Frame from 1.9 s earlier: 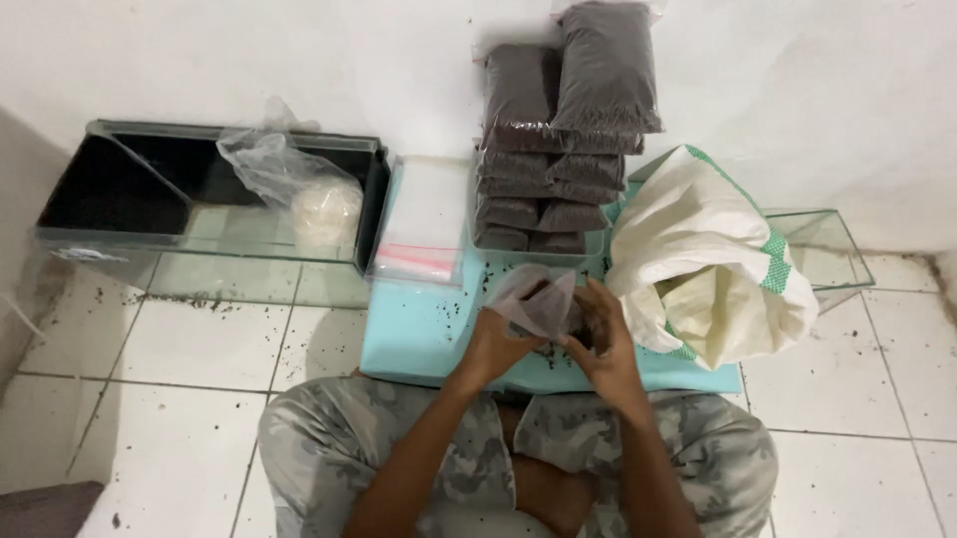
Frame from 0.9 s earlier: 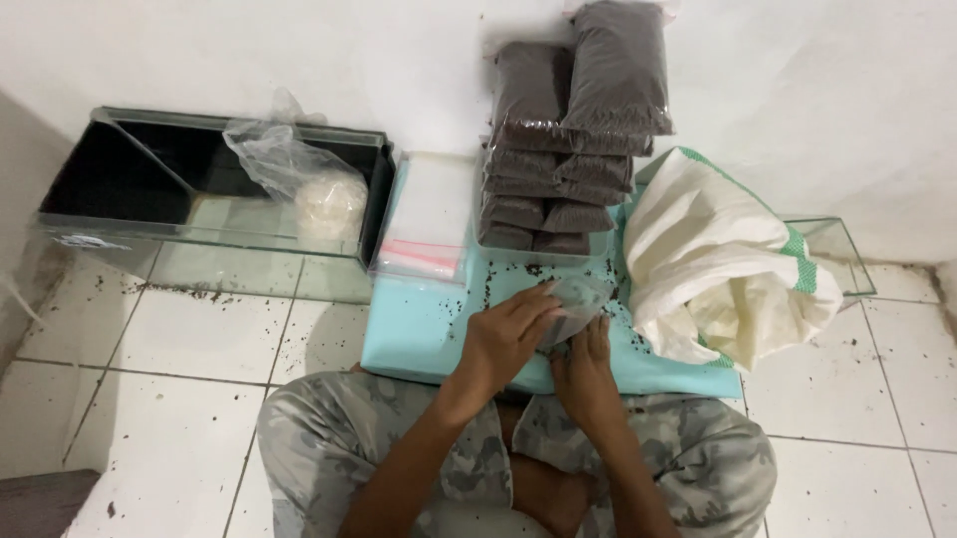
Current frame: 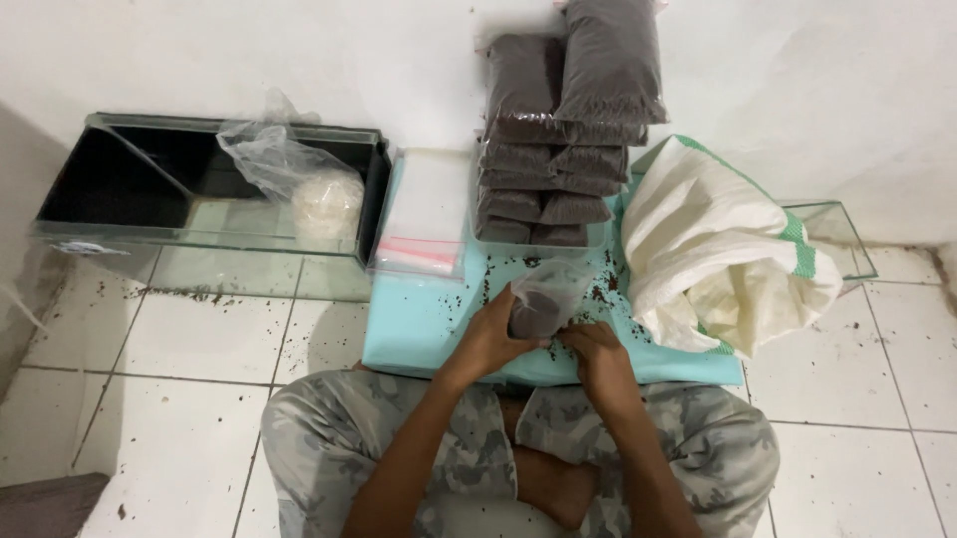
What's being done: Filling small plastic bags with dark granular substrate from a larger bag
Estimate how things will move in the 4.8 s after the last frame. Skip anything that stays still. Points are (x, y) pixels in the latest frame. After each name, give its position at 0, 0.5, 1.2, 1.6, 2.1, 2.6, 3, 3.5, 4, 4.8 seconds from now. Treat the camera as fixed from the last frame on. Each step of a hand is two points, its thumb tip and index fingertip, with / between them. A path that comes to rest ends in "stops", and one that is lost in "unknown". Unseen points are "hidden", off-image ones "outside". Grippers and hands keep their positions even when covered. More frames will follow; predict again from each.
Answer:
small clear plastic bag partly filled with dark granules: (544, 303) (568, 327) (553, 311) (572, 316) (516, 296) (551, 304) (538, 301) (544, 306) (534, 318) (574, 326)
left hand: (551, 342)/(524, 272) (563, 363)/(567, 289) (550, 336)/(542, 271) (564, 340)/(556, 282) (547, 327)/(519, 260) (561, 343)/(531, 264) (558, 330)/(532, 258) (546, 340)/(535, 266) (557, 344)/(530, 264) (586, 366)/(568, 282)
right hand: (574, 340)/(555, 339) (634, 310)/(634, 311) (568, 352)/(567, 298) (563, 337)/(571, 306) (578, 383)/(585, 367) (562, 398)/(569, 360) (563, 375)/(563, 335) (563, 317)/(567, 286) (580, 337)/(571, 351) (645, 326)/(652, 307)

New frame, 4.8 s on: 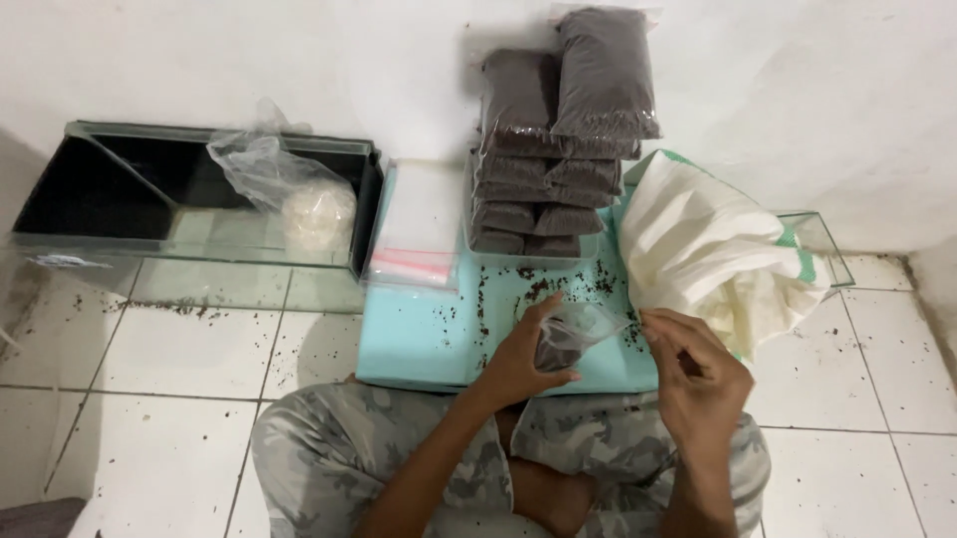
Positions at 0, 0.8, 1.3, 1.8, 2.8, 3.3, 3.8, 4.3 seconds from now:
small clear plastic bag partly filled with dark granules: (570, 336) (561, 339) (572, 327) (569, 319) (561, 318) (567, 323) (572, 308) (569, 306)
left hand: (581, 376)/(562, 293) (567, 352)/(544, 284) (555, 350)/(543, 291) (581, 335)/(576, 302) (559, 376)/(543, 280) (562, 317)/(554, 312) (550, 352)/(531, 276) (536, 344)/(545, 291)
right hand: (641, 336)/(647, 317) (632, 313)/(631, 290) (595, 331)/(594, 292) (559, 349)/(552, 310) (527, 337)/(591, 273) (538, 355)/(547, 313) (551, 345)/(568, 301) (559, 335)/(570, 294)

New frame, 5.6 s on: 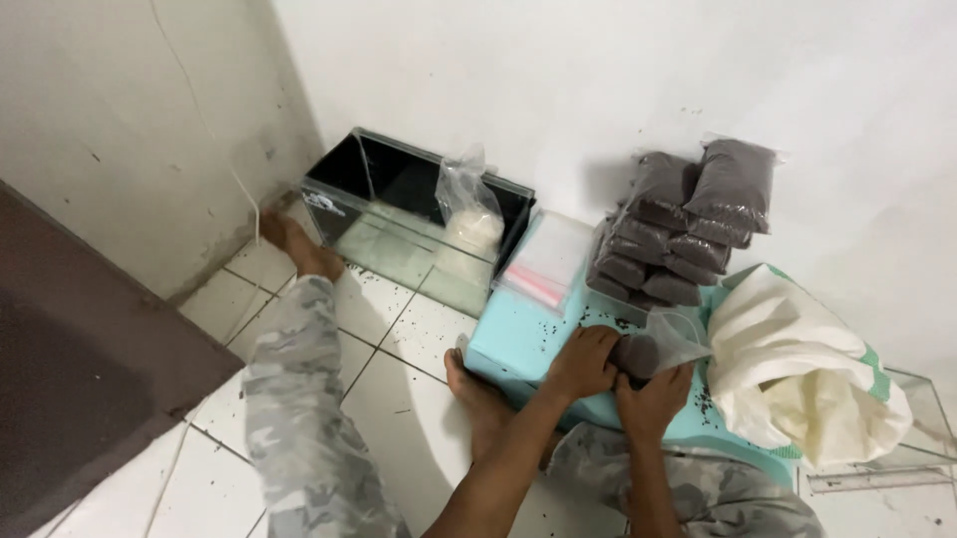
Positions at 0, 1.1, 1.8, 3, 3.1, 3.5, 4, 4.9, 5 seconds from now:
small clear plastic bag partly filled with dark granules: (653, 347) (650, 347) (652, 345) (638, 343) (633, 351) (637, 352) (643, 359) (631, 336) (628, 341)
left hand: (612, 365)/(618, 338) (608, 358)/(615, 336) (610, 356)/(617, 339) (616, 371)/(619, 328) (626, 381)/(625, 330) (619, 370)/(615, 334) (627, 371)/(631, 331) (636, 371)/(609, 316) (628, 370)/(616, 313)
right hand: (621, 372)/(679, 347) (610, 365)/(652, 322) (621, 363)/(633, 361) (627, 354)/(632, 357) (623, 356)/(636, 329) (620, 374)/(648, 327) (632, 355)/(637, 325) (629, 351)/(643, 351) (618, 362)/(632, 352)

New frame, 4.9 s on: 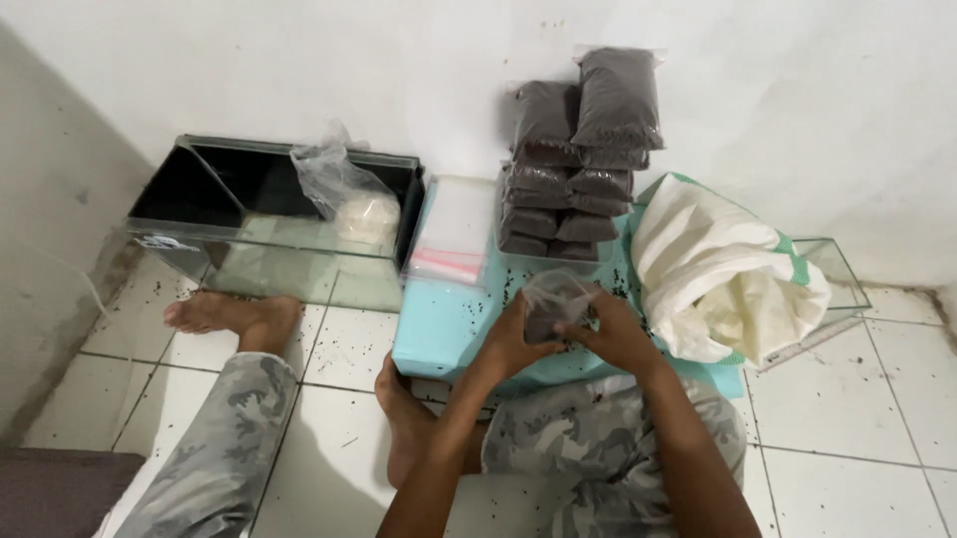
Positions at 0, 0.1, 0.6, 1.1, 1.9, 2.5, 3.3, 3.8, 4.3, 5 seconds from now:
small clear plastic bag partly filled with dark granules: (552, 306) (550, 311) (568, 309) (556, 306) (568, 301) (551, 288) (539, 284) (554, 300) (563, 305) (571, 306)
left hand: (567, 343)/(526, 288) (558, 344)/(532, 282) (568, 305)/(562, 301) (528, 289)/(533, 267) (552, 327)/(548, 268) (551, 329)/(537, 276) (569, 313)/(543, 252) (574, 329)/(543, 267) (576, 335)/(547, 274) (577, 335)/(544, 263)
right hand: (553, 325)/(567, 320) (546, 340)/(558, 322) (540, 340)/(541, 306) (530, 334)/(542, 293) (563, 314)/(555, 278) (527, 321)/(539, 280) (535, 302)/(566, 254) (531, 317)/(540, 295) (557, 294)/(562, 299) (633, 264)/(611, 247)

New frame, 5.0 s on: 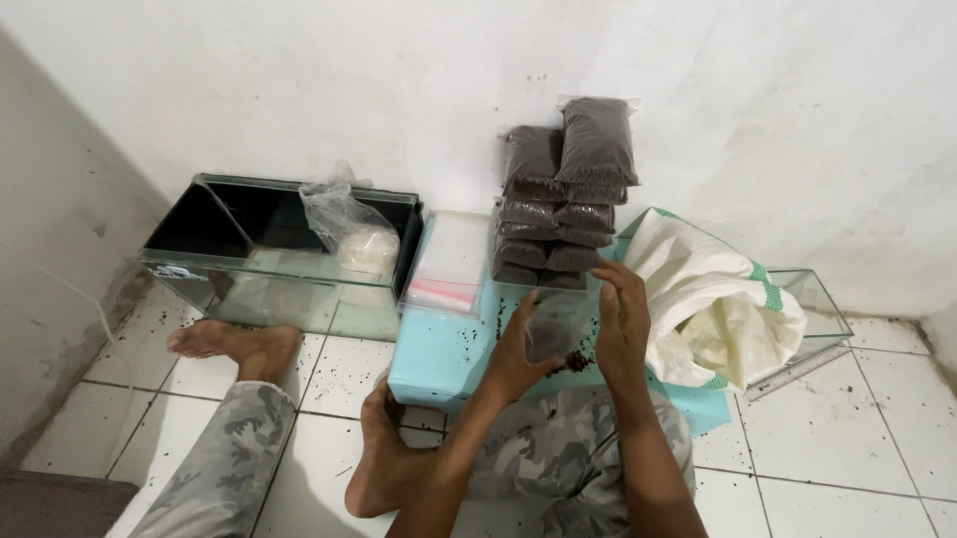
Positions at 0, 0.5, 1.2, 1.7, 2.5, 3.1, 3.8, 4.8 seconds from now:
right hand: (612, 284)/(593, 268) (613, 281)/(596, 267) (614, 281)/(603, 269) (620, 281)/(608, 268) (622, 283)/(612, 268) stops

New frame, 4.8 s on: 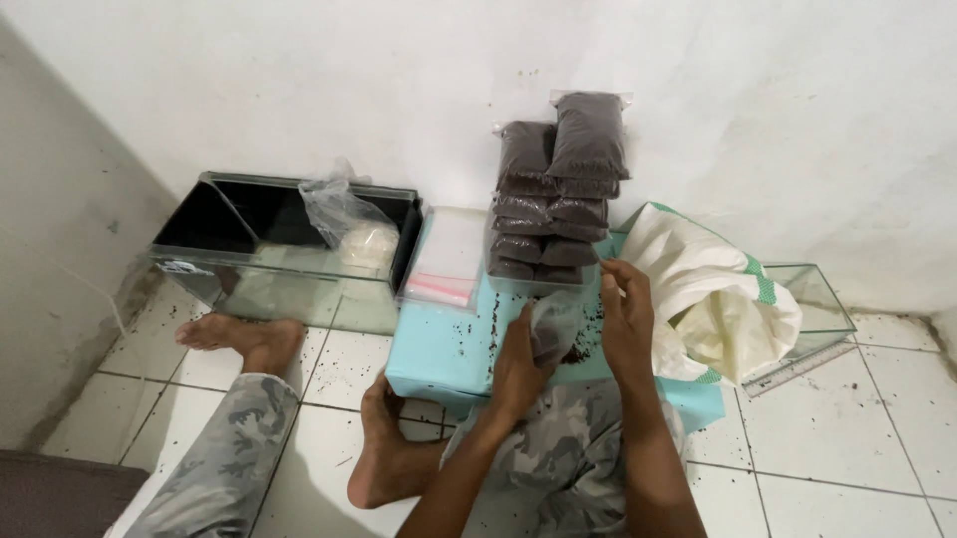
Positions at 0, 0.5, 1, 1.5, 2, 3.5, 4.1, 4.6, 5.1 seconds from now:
small clear plastic bag partly filled with dark granules: (555, 324) (546, 326) (543, 328) (546, 327) (543, 333) (534, 353) (537, 346) (530, 340) (531, 341)
left hand: (558, 351)/(528, 296) (545, 363)/(515, 304) (546, 357)/(511, 302) (556, 348)/(519, 296) (550, 359)/(520, 311) (549, 359)/(520, 325) (546, 365)/(529, 324) (546, 368)/(521, 317) (550, 364)/(522, 318)
right hand: (615, 274)/(606, 261) (606, 275)/(601, 263) (596, 274)/(594, 263) (583, 278)/(586, 265) (571, 288)/(570, 277) (552, 317)/(535, 329) (543, 323)/(534, 329) (547, 321)/(538, 335) (546, 318)/(531, 316)

